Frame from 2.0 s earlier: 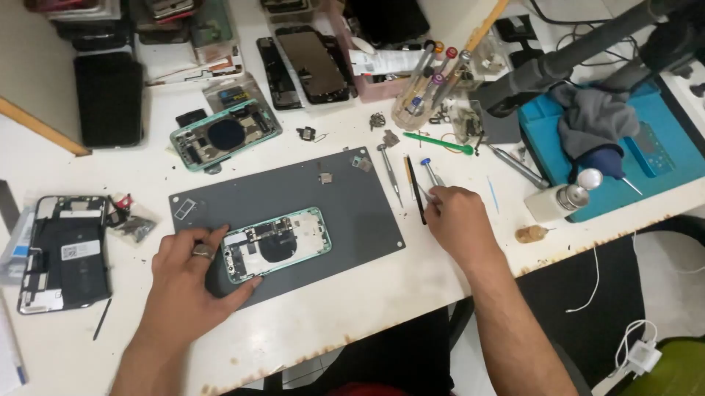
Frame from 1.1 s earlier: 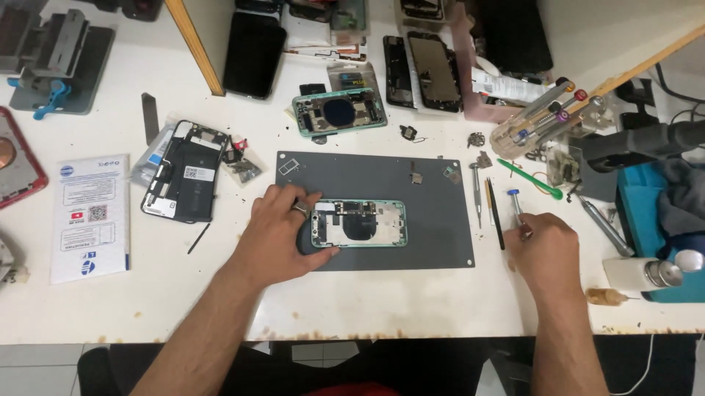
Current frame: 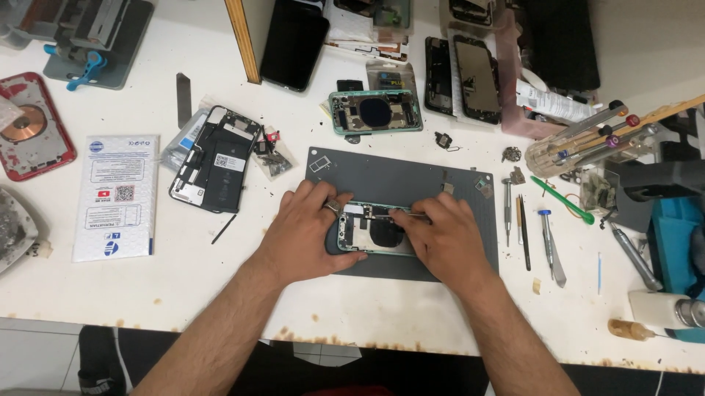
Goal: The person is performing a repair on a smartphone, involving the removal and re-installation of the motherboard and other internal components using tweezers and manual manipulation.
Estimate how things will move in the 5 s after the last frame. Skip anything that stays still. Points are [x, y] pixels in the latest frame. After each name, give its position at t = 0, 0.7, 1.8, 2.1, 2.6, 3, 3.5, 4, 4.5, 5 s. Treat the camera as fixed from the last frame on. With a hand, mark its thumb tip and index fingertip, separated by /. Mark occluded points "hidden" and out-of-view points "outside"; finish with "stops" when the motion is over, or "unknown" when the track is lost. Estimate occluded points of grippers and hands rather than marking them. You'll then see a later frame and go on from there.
thin silver metal pry tool: [412, 213] [414, 214] [413, 221] [411, 223] [413, 220] [382, 212] [400, 214] [381, 212] stops

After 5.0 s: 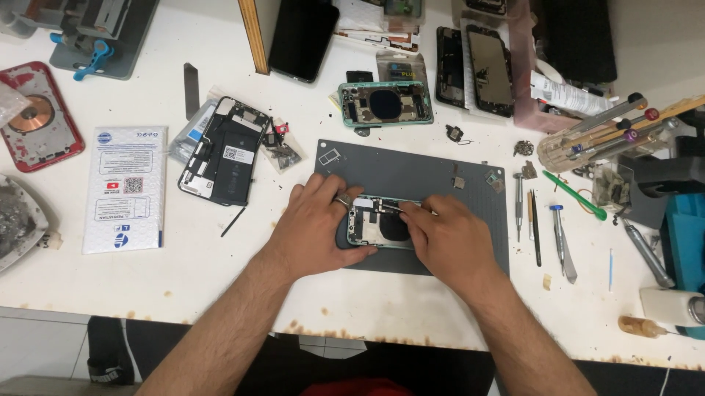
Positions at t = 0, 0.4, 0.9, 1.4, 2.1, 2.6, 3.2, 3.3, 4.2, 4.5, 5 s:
thin silver metal pry tool: [393, 208] [391, 209] [392, 208] [391, 211] [395, 211] [411, 203] [411, 203] [412, 202] [393, 212] stops
left hand: [371, 252]/[359, 192] [375, 253]/[369, 190] [377, 251]/[373, 204] [377, 248]/[369, 200] [390, 260]/[386, 202] [390, 254]/[384, 203] [384, 254]/[365, 220] [384, 254]/[367, 217] [383, 254]/[374, 206] [383, 253]/[379, 201] [383, 252]/[382, 200]
right hand: [410, 216]/[406, 209] [404, 217]/[400, 207] [404, 214]/[401, 207] [406, 220]/[401, 212] [404, 219]/[402, 210] [424, 209]/[422, 202] [422, 209]/[418, 200] [422, 208]/[419, 199] [404, 219]/[400, 212] stops

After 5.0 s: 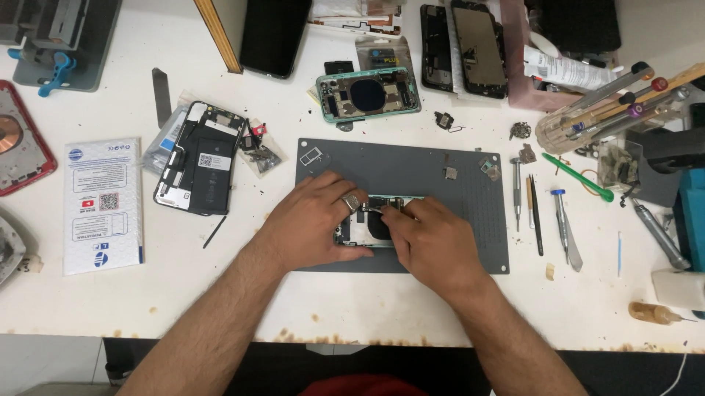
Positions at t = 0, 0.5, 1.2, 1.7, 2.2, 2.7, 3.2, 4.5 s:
thin silver metal pry tool: [378, 211] [376, 210] [376, 209] [380, 209] [379, 211] [380, 210] [380, 210] [393, 213]
left hand: [371, 253]/[367, 199] [370, 254]/[367, 198] [370, 255]/[355, 215] [373, 252]/[365, 202] stops
right hand: [395, 221]/[384, 213] [388, 217]/[384, 211] [387, 216]/[384, 208] [389, 219]/[389, 211] [390, 221]/[386, 212] [393, 221]/[389, 215] [393, 221]/[385, 215] [381, 215]/[376, 204]

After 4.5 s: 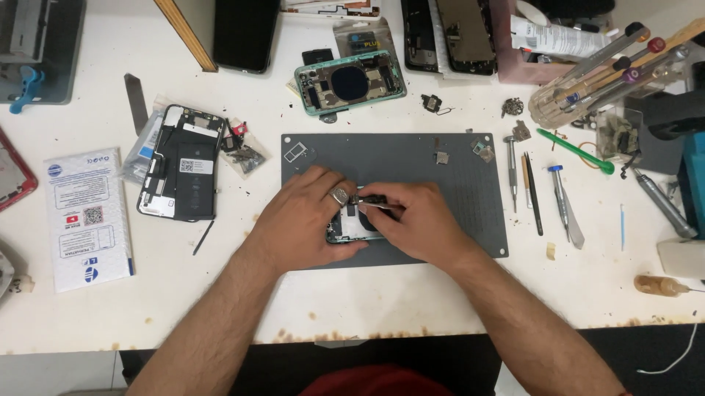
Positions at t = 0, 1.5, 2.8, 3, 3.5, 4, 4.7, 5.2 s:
thin silver metal pry tool: [380, 205] [499, 203] [506, 217] stops
black tweezers: [533, 195] [533, 195] [401, 197] [371, 201] [367, 201] [366, 200] stops
right hand: [369, 208]/[364, 196] [522, 207]/[526, 196] [419, 206]/[407, 193] [392, 210]/[380, 197] [389, 211]/[377, 198] [390, 211]/[378, 200] [392, 209]/[378, 198] [393, 205]/[376, 194]

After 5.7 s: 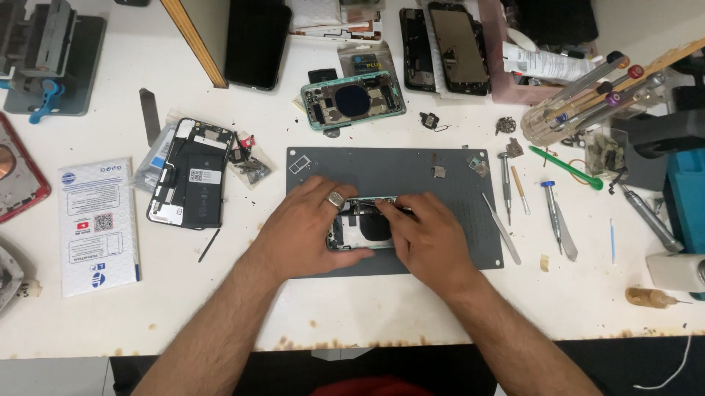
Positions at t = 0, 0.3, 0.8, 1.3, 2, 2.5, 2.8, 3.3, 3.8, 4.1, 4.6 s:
open mint-green phone housing with motherboard: [373, 223] [373, 223] [373, 223] [373, 223] [373, 223] [373, 223] [373, 223] [379, 220] [360, 209] [338, 227] [341, 234]
black tweezers: [370, 208] [373, 209] [367, 207] [364, 206] [364, 206] [367, 209] [369, 210] [436, 205] [442, 221] [412, 226] [401, 210]
left hand: [372, 253]/[358, 194] [366, 233]/[352, 192] [363, 235]/[347, 201] [369, 256]/[340, 213] [363, 257]/[338, 217] [359, 256]/[342, 205] [360, 256]/[343, 202] [354, 249]/[357, 183] [331, 200]/[340, 172] [340, 204]/[332, 166] [344, 210]/[339, 174]
right hand: [394, 216]/[378, 205] [390, 214]/[380, 203] [386, 211]/[373, 199] [387, 209]/[371, 198] [386, 208]/[372, 199] [390, 214]/[373, 204] [386, 212]/[378, 202] [413, 199]/[408, 182] [392, 229]/[383, 231] [370, 234]/[372, 235] [370, 205]/[365, 195]

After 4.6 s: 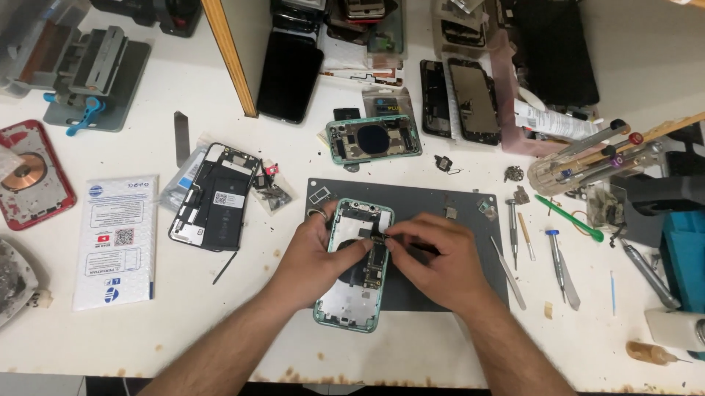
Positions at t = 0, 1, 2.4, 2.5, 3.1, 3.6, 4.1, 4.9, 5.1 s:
open mint-green phone housing with motherboard: [355, 265] [351, 266] [357, 247] [358, 247] [362, 249] [371, 253] [368, 253] [356, 247] [350, 240]
black tweezers: [419, 247] [402, 257] [422, 238] [425, 236] [423, 238] [422, 244] stops
left hand: [363, 243]/[359, 208] [370, 243]/[362, 217] [345, 212]/[366, 199] [345, 214]/[366, 201] [343, 208]/[367, 183] [356, 219]/[369, 187] [351, 214]/[369, 183] [343, 210]/[360, 181] [319, 203]/[343, 178]
right hand: [388, 240]/[385, 231] [394, 238]/[378, 234] [386, 228]/[397, 209] [392, 227]/[403, 207] [392, 229]/[405, 203] [394, 228]/[410, 194] [393, 229]/[406, 200] [390, 228]/[398, 200] [384, 234]/[391, 216]

